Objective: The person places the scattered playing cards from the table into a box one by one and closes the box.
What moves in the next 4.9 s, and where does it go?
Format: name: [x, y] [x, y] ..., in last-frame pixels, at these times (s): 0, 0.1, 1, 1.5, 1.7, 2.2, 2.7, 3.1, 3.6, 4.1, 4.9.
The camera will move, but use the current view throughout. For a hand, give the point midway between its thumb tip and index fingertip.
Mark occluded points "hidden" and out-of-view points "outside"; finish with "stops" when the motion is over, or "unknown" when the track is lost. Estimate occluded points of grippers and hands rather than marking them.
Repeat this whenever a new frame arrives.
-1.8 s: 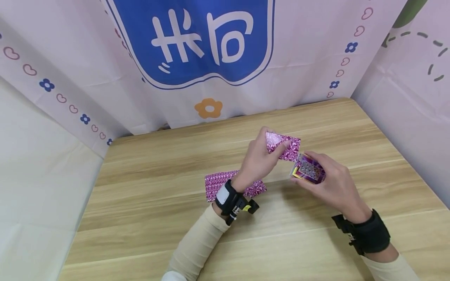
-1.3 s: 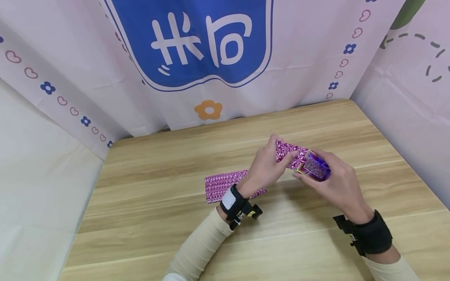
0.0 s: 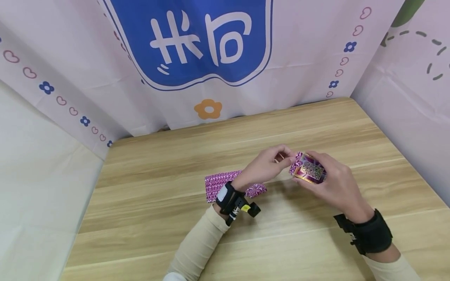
pink patterned playing card: [256, 188] [256, 188] [254, 183] [269, 178] [278, 159] [286, 151] [289, 158] [296, 159] [296, 163] hidden hidden
left hand: [289, 162] [289, 163] [253, 172] [268, 176] [276, 157] [281, 144] [288, 156] [292, 158] [290, 161] [289, 166] [246, 181]

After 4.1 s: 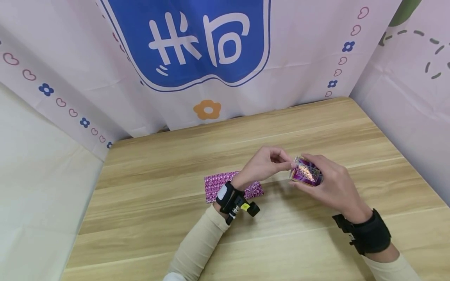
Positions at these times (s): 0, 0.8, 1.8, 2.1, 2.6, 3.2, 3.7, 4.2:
pink patterned playing card: hidden [252, 182] [280, 148] [285, 149] [286, 155] [289, 158] [293, 162] hidden
left hand: [288, 166] [245, 181] [277, 146] [281, 146] [283, 157] [281, 156] [285, 160] [285, 167]

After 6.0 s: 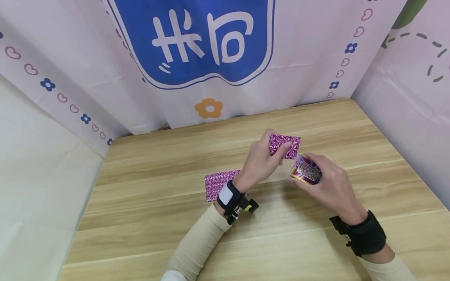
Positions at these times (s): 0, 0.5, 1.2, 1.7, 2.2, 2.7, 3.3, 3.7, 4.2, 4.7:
pink patterned playing card: [284, 146] [290, 154] [289, 162] [290, 158] [296, 159] hidden hidden hidden hidden hidden
pink patterned playing card: hidden hidden hidden hidden hidden hidden hidden [245, 183] [277, 167] [285, 150]
left hand: [281, 144] [286, 152] [291, 164] [290, 158] [286, 156] [285, 165] [263, 167] [244, 179] [279, 167] [284, 147]

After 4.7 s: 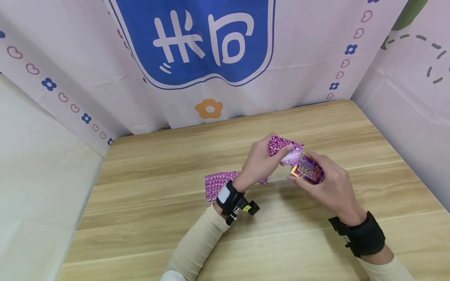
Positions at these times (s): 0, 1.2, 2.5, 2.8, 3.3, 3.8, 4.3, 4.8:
pink patterned playing card: [285, 150] [299, 155] hidden hidden hidden hidden hidden hidden
pink patterned playing card: [261, 179] [261, 179] [256, 174] [254, 173] [276, 160] [284, 153] [286, 159] [279, 170]
left hand: [284, 147] [289, 155] [253, 167] [245, 173] [271, 163] [282, 157] [285, 161] [276, 175]

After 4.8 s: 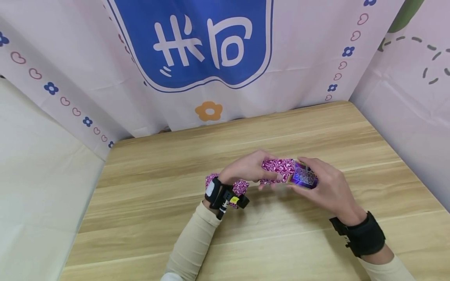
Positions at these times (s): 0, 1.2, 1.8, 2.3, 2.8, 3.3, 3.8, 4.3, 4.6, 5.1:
shiny purple card box: [303, 175] [297, 184] [304, 173] [302, 175] [300, 177] [298, 178] [298, 178] [301, 174] [302, 172] [299, 175]
pink patterned playing card: [278, 171] [271, 179] [284, 166] [289, 171] hidden hidden hidden hidden hidden hidden
pink patterned playing card: hidden hidden hidden hidden hidden [236, 190] [267, 183] [275, 156] [278, 159] [279, 166]
left hand: [275, 176] [272, 187] [276, 162] [278, 170] [279, 175] [238, 182] [268, 182] [273, 157] [276, 161] [281, 169]
right hand: [290, 172] [282, 181] [291, 170] [289, 172] [286, 175] [284, 176] [285, 176] [287, 171] [290, 169] [286, 172]

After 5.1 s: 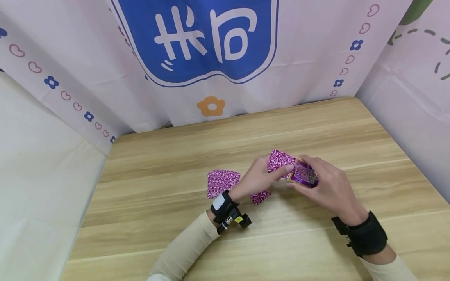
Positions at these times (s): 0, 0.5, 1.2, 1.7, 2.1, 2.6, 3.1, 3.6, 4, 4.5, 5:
pink patterned playing card: [283, 164] [286, 163] [287, 173] hidden hidden hidden hidden hidden hidden hidden hidden
pink patterned playing card: [258, 192] [258, 192] [258, 192] [258, 192] [260, 188] [279, 155] [278, 153] [285, 159] [283, 165] [290, 163] [290, 170]
left hand: [285, 167] [275, 157] [270, 175] [268, 168] [251, 186] [277, 157] [277, 153] [282, 160] [284, 169] [278, 165] [281, 170]

